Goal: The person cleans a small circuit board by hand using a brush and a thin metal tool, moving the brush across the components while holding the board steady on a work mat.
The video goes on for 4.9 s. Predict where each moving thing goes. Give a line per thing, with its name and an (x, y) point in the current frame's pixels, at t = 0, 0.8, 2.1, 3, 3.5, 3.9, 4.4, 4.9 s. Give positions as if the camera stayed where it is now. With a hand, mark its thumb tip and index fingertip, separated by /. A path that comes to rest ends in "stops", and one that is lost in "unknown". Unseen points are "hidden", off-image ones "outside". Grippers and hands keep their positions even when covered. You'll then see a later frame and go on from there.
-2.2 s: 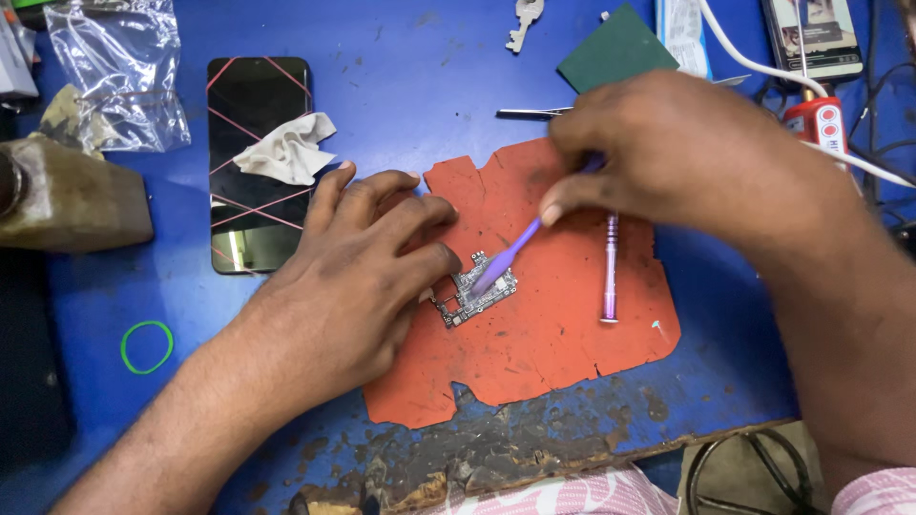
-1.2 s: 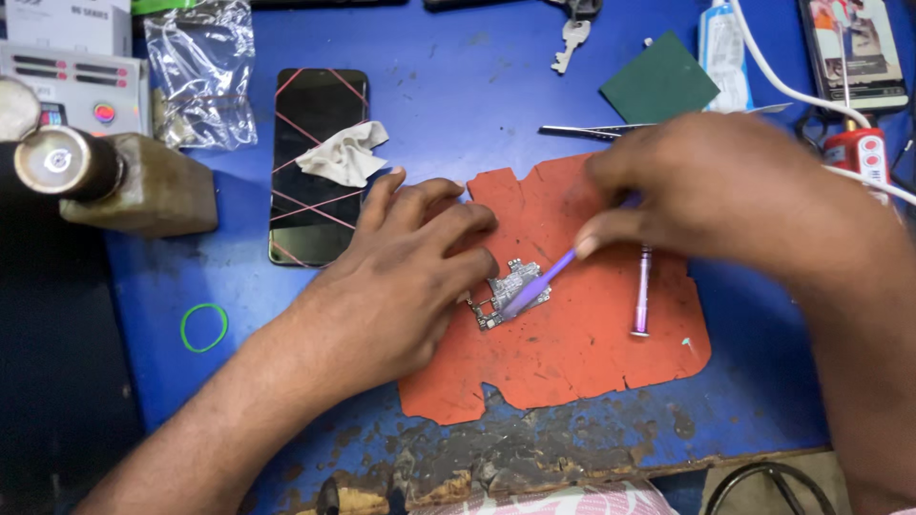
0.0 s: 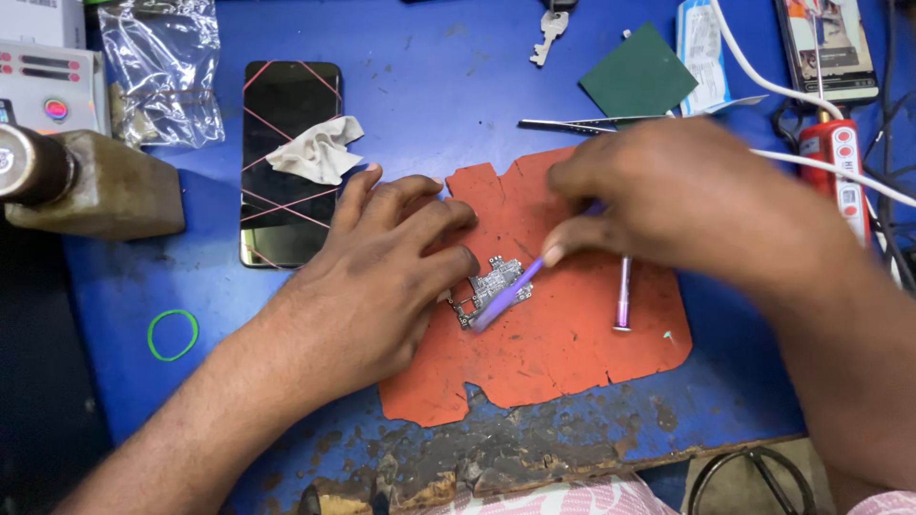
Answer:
purple toothbrush: (521, 282) (526, 272) (537, 260) (509, 290) (542, 259) (548, 253) (528, 258) (510, 258)
right hand: (544, 268)/(586, 206) (563, 251)/(594, 196) (559, 241)/(598, 184) (536, 270)/(584, 218) (575, 234)/(614, 184) (573, 232)/(611, 176) (556, 238)/(596, 184) (546, 239)/(576, 188)

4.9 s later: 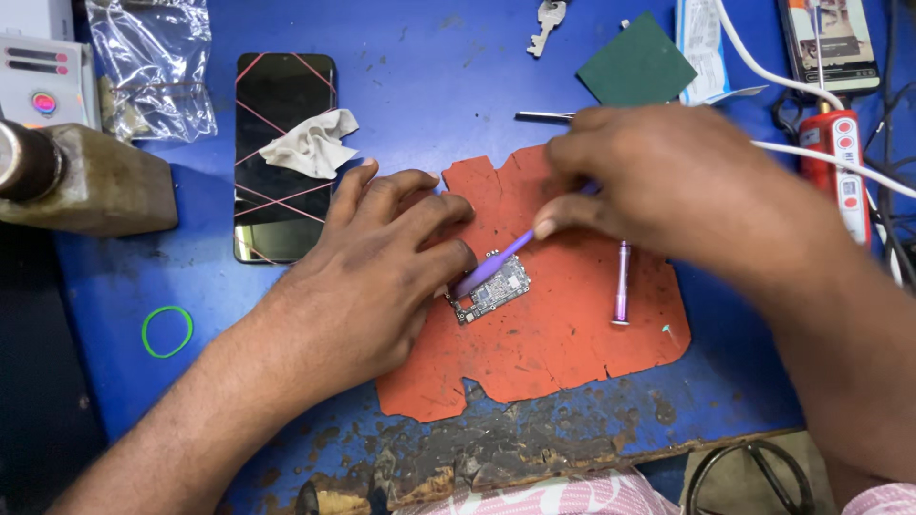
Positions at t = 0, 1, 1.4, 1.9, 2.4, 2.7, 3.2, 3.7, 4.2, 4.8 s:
purple toothbrush: (507, 253) (514, 251) (506, 261) (539, 239) (506, 281) (516, 271) (524, 270) (527, 255) (514, 275) (503, 283)
right hand: (543, 233)/(573, 182) (546, 237)/(574, 182) (547, 246)/(590, 200) (579, 216)/(617, 170) (544, 259)/(579, 207) (546, 253)/(583, 200) (552, 249)/(589, 193) (555, 234)/(583, 180) (546, 252)/(579, 194) (540, 263)/(580, 211)

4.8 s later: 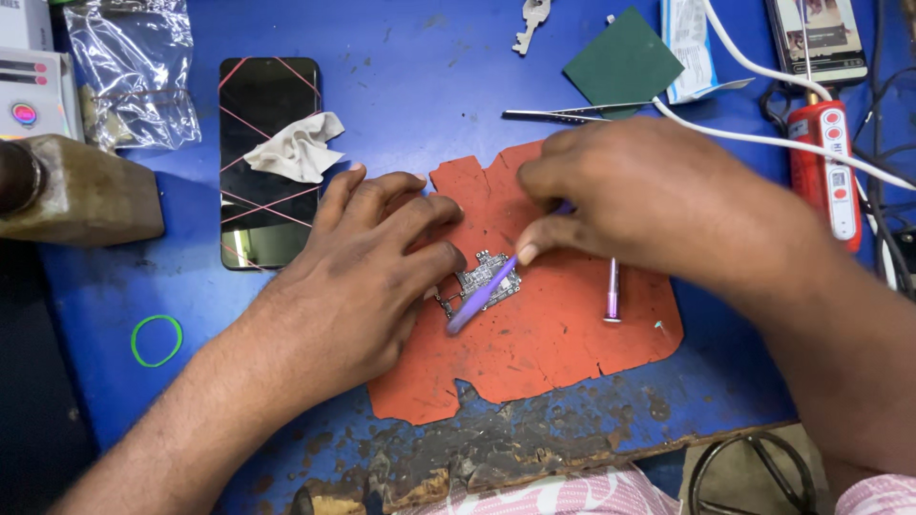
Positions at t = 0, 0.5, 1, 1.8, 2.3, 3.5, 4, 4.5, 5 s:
purple toothbrush: (494, 283) (529, 258) (513, 272) (509, 251) (504, 247) (515, 249) (520, 249) (499, 277) (529, 262)
right hand: (531, 263)/(570, 210) (564, 234)/(604, 185) (546, 252)/(583, 202) (544, 232)/(572, 178) (535, 230)/(570, 180) (551, 226)/(575, 170) (555, 229)/(586, 178) (536, 259)/(575, 206) (560, 239)/(601, 189)

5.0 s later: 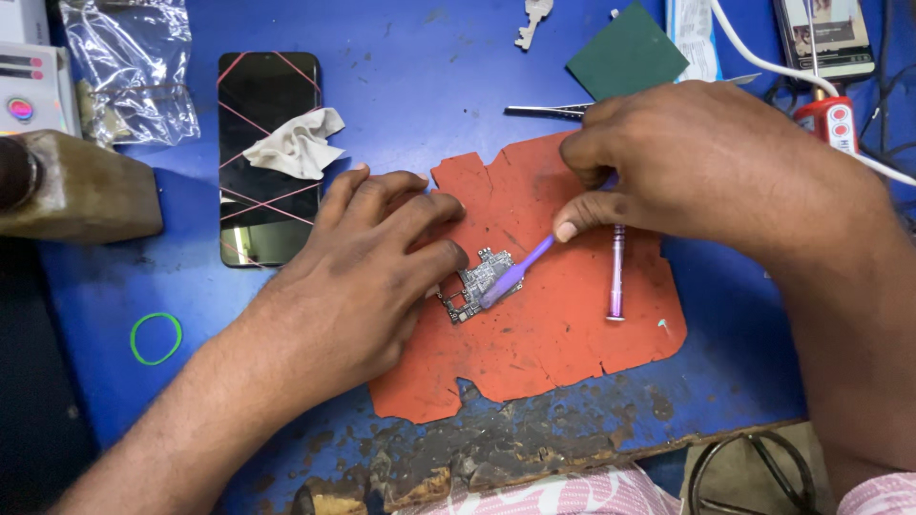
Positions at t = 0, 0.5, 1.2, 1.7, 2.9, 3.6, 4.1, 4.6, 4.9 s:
purple toothbrush: (530, 260) (492, 288) (513, 265) (518, 266) (503, 254) (538, 168) (542, 252) (505, 278) (497, 291)
small circuit board: (481, 286) (480, 287) (481, 287) (480, 288) (480, 289) (479, 285) (477, 305) stops
left hand: (410, 301)/(445, 274) (416, 297)/(444, 275) (416, 295)/(442, 274) (420, 293)/(441, 276) (410, 300)/(439, 281) (442, 304)/(421, 257) (435, 320)/(452, 275) (426, 306)/(455, 277) (436, 304)/(452, 278)
right hand: (561, 237)/(602, 186) (524, 270)/(561, 217) (543, 246)/(572, 189) (552, 245)/(577, 184) (537, 235)/(557, 177) (573, 144)/(602, 98) (521, 173)/(558, 148) (499, 192)/(493, 150) (493, 198)/(496, 167)

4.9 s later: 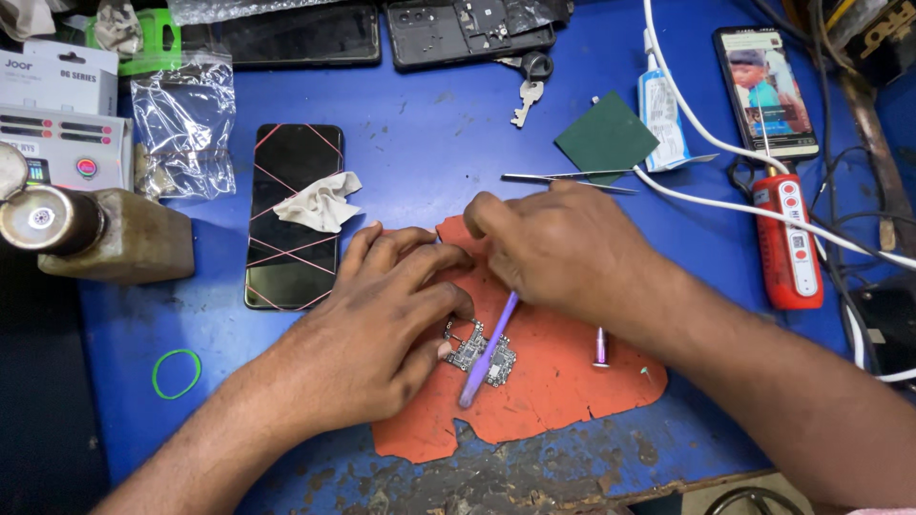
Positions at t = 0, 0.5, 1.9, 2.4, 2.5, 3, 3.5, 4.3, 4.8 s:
purple toothbrush: (495, 338) (524, 290) (494, 327) (517, 295) (505, 314) (519, 297) (508, 308) (531, 288) (520, 321)
left hand: (439, 348)/(454, 325) (435, 326)/(455, 307) (430, 335)/(454, 308) (428, 336)/(450, 310) (427, 334)/(451, 306) (435, 332)/(453, 308) stops
right hand: (493, 253)/(496, 228) (542, 191)/(537, 153) (512, 223)/(490, 185) (534, 195)/(528, 169) (511, 215)/(515, 190) (535, 201)/(528, 179) (531, 209)/(521, 195) (548, 182)/(547, 169) (526, 211)/(533, 203)

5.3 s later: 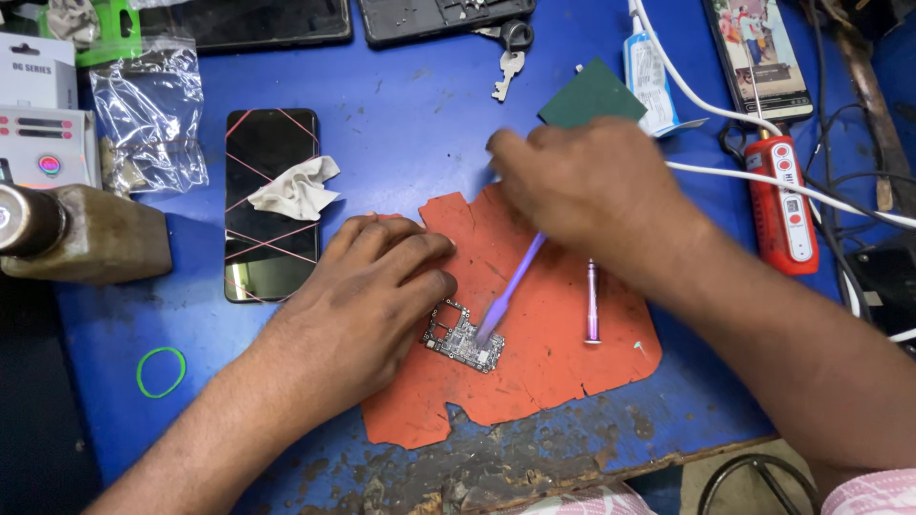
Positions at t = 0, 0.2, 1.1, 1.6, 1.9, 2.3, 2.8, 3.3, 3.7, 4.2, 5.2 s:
purple toothbrush: (515, 280) (520, 275) (512, 291) (504, 308) (511, 285) (488, 316) (503, 283) (497, 304) (508, 277) (483, 306) (482, 307)
right hand: (505, 182)/(525, 163) (509, 177)/(521, 163) (514, 183)/(508, 170) (501, 196)/(471, 159) (509, 181)/(492, 150) (493, 209)/(472, 179) (509, 177)/(496, 148) (490, 197)/(494, 175) (515, 163)/(511, 142) (487, 198)/(485, 176) (493, 203)/(482, 175)

